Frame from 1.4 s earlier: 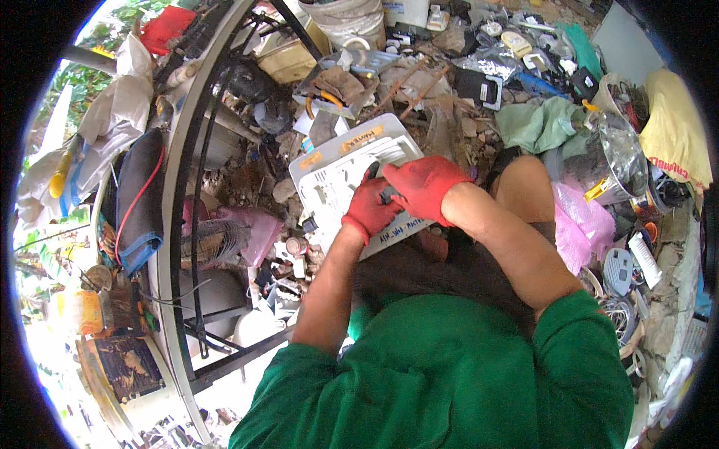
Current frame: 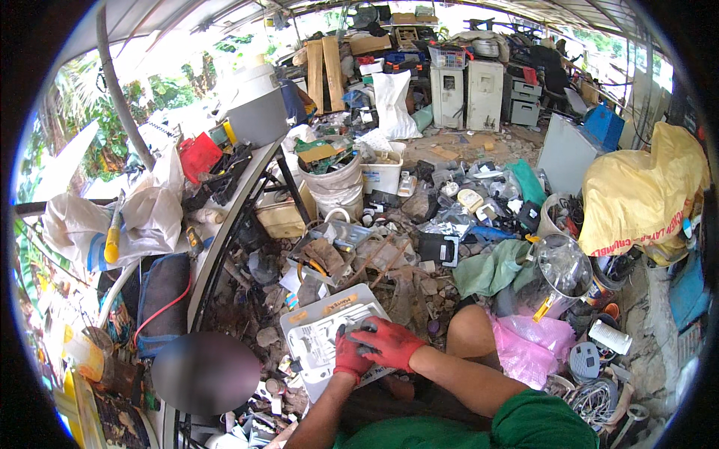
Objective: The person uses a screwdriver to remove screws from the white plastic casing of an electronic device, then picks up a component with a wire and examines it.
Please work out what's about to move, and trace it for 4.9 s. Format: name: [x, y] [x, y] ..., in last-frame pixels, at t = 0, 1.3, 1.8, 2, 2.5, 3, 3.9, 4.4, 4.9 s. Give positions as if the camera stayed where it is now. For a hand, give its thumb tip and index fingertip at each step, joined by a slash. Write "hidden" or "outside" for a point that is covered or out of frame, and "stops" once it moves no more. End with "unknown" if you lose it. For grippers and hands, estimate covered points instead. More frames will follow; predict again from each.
blue-handled screwdriver: hidden [370, 335] [373, 333] [372, 335] [374, 333] [376, 337] [376, 334] [381, 330] [388, 322]
left hand: [379, 352]/[372, 333] [375, 358]/[359, 331] [370, 363]/[359, 338] [371, 363]/[359, 339] [371, 362]/[359, 339] [376, 362]/[364, 343] [380, 358]/[363, 338] [376, 361]/[366, 350] [373, 351]/[368, 349]
right hand: [369, 354]/[353, 335] [373, 339]/[363, 313] [377, 336]/[366, 311] [376, 339]/[365, 314] [377, 336]/[367, 311] [379, 342]/[367, 319] [381, 338]/[368, 313] [385, 329]/[374, 308] [395, 321]/[385, 299]

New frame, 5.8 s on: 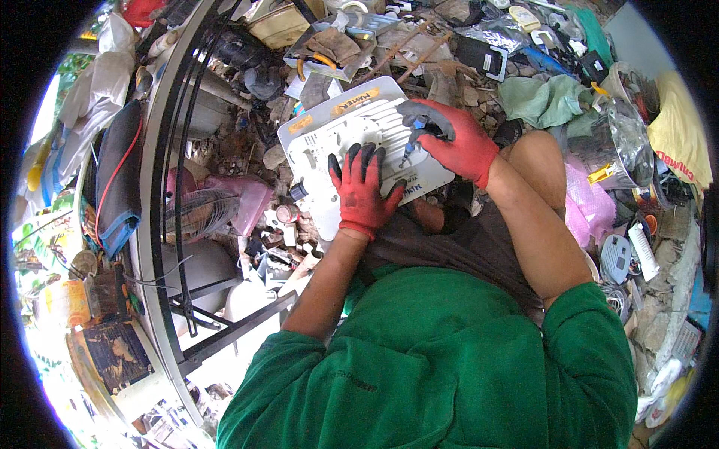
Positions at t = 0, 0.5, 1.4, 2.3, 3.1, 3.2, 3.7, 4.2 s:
blue-handled screwdriver: [412, 138] [411, 139] [398, 141] [414, 135] [432, 122] [432, 120] [431, 118] [430, 115]
left hand: [402, 188]/[377, 153] [401, 187]/[377, 153] [403, 159]/[393, 134] [402, 178]/[395, 165] [403, 168]/[394, 153] [400, 167]/[394, 150] [422, 141]/[424, 124] [422, 132]/[423, 119]
right hand: [423, 137]/[408, 106] [421, 137]/[405, 109] [413, 150]/[393, 112] [425, 137]/[408, 101] [439, 122]/[429, 86] stops

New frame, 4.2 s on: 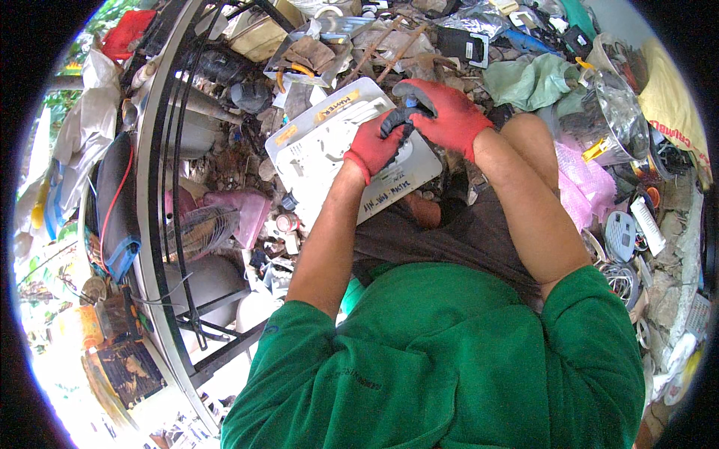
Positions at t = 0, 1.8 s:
blue-handled screwdriver: [409, 111] [398, 125]
right hand: [415, 115]/[403, 83] [412, 128]/[407, 105]

